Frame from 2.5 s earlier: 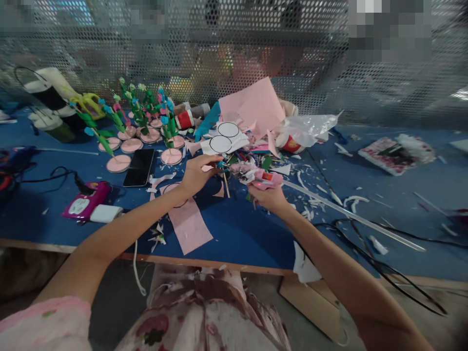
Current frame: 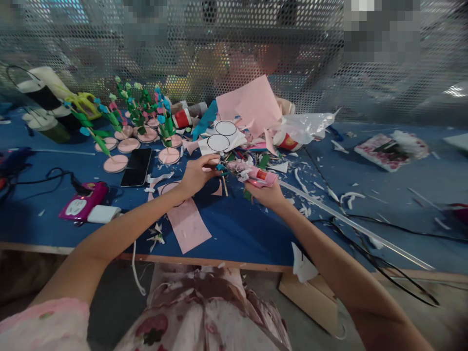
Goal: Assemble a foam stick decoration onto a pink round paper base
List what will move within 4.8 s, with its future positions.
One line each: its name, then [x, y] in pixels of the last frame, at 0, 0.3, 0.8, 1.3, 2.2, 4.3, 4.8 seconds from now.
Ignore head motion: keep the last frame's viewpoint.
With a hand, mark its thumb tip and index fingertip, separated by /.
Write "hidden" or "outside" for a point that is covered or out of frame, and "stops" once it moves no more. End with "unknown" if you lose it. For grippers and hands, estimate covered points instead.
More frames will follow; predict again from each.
pink hot glue gun: [261, 177] [262, 176] [261, 178] [263, 176] [262, 177] [307, 157] [297, 182]
small blue foam flower bud: [219, 167] [220, 167] [217, 166] [216, 164] [215, 164] [210, 159] [197, 154]
left hand: [221, 171]/[219, 158] [222, 172]/[218, 156] [221, 170]/[215, 153] [220, 168]/[212, 152] [219, 168]/[211, 152] [212, 165]/[207, 150] [199, 160]/[192, 146]

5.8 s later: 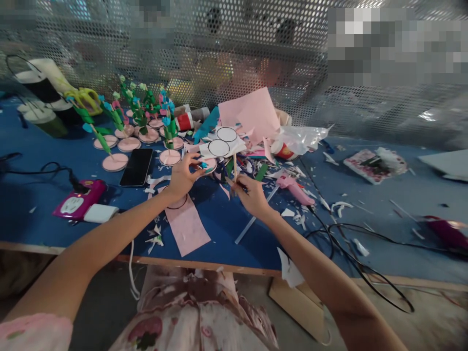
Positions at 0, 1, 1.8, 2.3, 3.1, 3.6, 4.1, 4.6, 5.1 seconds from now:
small blue foam flower bud: [204, 165] [207, 167] [209, 170] [209, 171] [209, 171] [209, 172] [210, 171] [215, 165] [213, 171]
thin wooden stick: [235, 171] [245, 178] [222, 175] [221, 178] [221, 178] [221, 179] [221, 179] [223, 179] [221, 187]
left hand: [208, 168]/[200, 157] [209, 171]/[204, 159] [213, 174]/[208, 168] [214, 176]/[209, 169] [215, 176]/[207, 170] [216, 178]/[208, 172] [216, 179]/[210, 169] [214, 176]/[211, 155] [213, 176]/[217, 166]
right hand: [231, 181]/[234, 192] [250, 167]/[235, 160] [228, 181]/[228, 183] [227, 180]/[225, 185] [226, 181]/[224, 187] [226, 182]/[224, 189] [225, 182]/[226, 189] [225, 179]/[222, 187] [220, 183]/[219, 193]

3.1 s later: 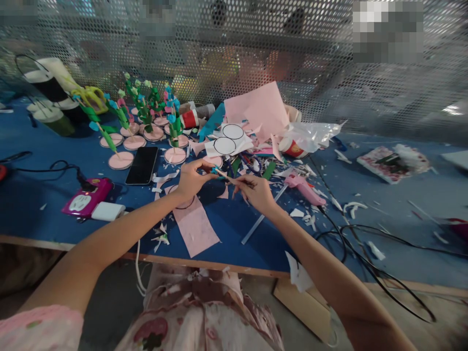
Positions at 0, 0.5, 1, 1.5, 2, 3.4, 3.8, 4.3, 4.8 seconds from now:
small blue foam flower bud: [215, 170] [215, 171] [216, 170] [221, 163] [219, 169] [227, 158] [232, 154] [218, 156] [215, 163]
thin wooden stick: [228, 177] [228, 179] [228, 179] [231, 178] [228, 186] [233, 175] [237, 170] [227, 173] [225, 175]
left hand: [221, 175]/[213, 168] [222, 177]/[214, 170] [222, 177]/[216, 168] [220, 175]/[218, 153] [219, 175]/[224, 164] [221, 181]/[216, 149] [201, 157]/[207, 152] [213, 164]/[223, 153] [214, 165]/[219, 159]
right hand: [233, 180]/[230, 186] [232, 181]/[231, 188] [232, 181]/[232, 188] [232, 178]/[229, 186] [226, 182]/[225, 192] [231, 176]/[232, 183] [240, 172]/[235, 179] [232, 179]/[228, 186] [230, 180]/[227, 186]

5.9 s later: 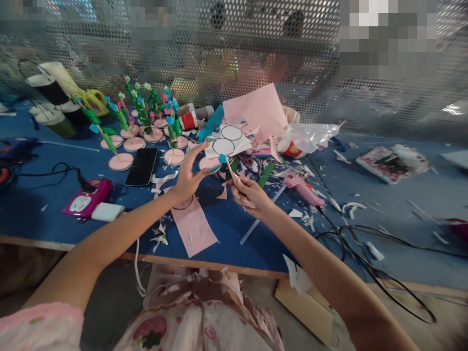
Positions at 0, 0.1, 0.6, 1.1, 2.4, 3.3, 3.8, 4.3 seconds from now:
small blue foam flower bud: [222, 159] [224, 159] [215, 168] stops
thin wooden stick: [231, 173] [230, 175] [225, 185] stops
left hand: [212, 169]/[209, 144] [216, 175]/[212, 147] [219, 177]/[222, 159] [215, 174]/[222, 165] [215, 173]/[222, 167] [222, 176]/[216, 148] [217, 172]/[216, 150] [219, 172]/[220, 161]
right hand: [234, 178]/[228, 185] [231, 179]/[226, 187] [224, 181]/[221, 193] [225, 184]/[220, 194] [225, 185]/[220, 196] [222, 182]/[220, 191] stops

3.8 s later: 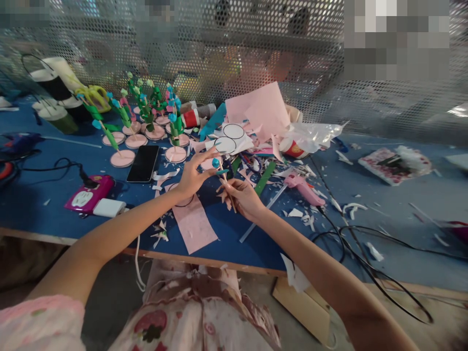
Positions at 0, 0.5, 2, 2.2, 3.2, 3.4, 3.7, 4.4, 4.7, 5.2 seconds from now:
small blue foam flower bud: [216, 163] [215, 164] [200, 146] [198, 146] [197, 153] [196, 151] [198, 154] [193, 131] [183, 127] [197, 132]
thin wooden stick: [227, 185] [226, 185] hidden [208, 172] [195, 177] [194, 175] [195, 175] [199, 164] [195, 162] [200, 165]
pink rectangular paper strip: [193, 221] [193, 221] [193, 221] [193, 221] [193, 221] [193, 221] [193, 221] [193, 221] [203, 208] [193, 214]
left hand: [218, 170]/[218, 148] [220, 170]/[221, 159] [201, 149]/[199, 152] [204, 150]/[202, 156] [203, 163]/[196, 169] [199, 162]/[194, 169] [199, 161]/[194, 170] [197, 140]/[192, 150] [190, 138]/[188, 144] [204, 151]/[201, 150]
right hand: [224, 183]/[223, 189] [221, 183]/[223, 191] [217, 155]/[217, 161] unknown

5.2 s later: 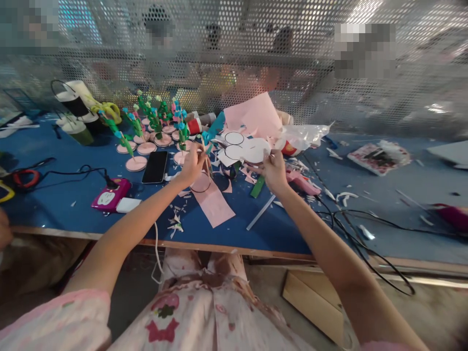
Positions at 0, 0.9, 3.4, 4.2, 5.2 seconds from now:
pink hot glue gun: [301, 182] [301, 182] hidden [245, 167] [245, 170]
white paper cutout: [255, 150] [227, 161] hidden hidden hidden
right hand: [262, 151]/[265, 151] [232, 158]/[232, 161] unknown

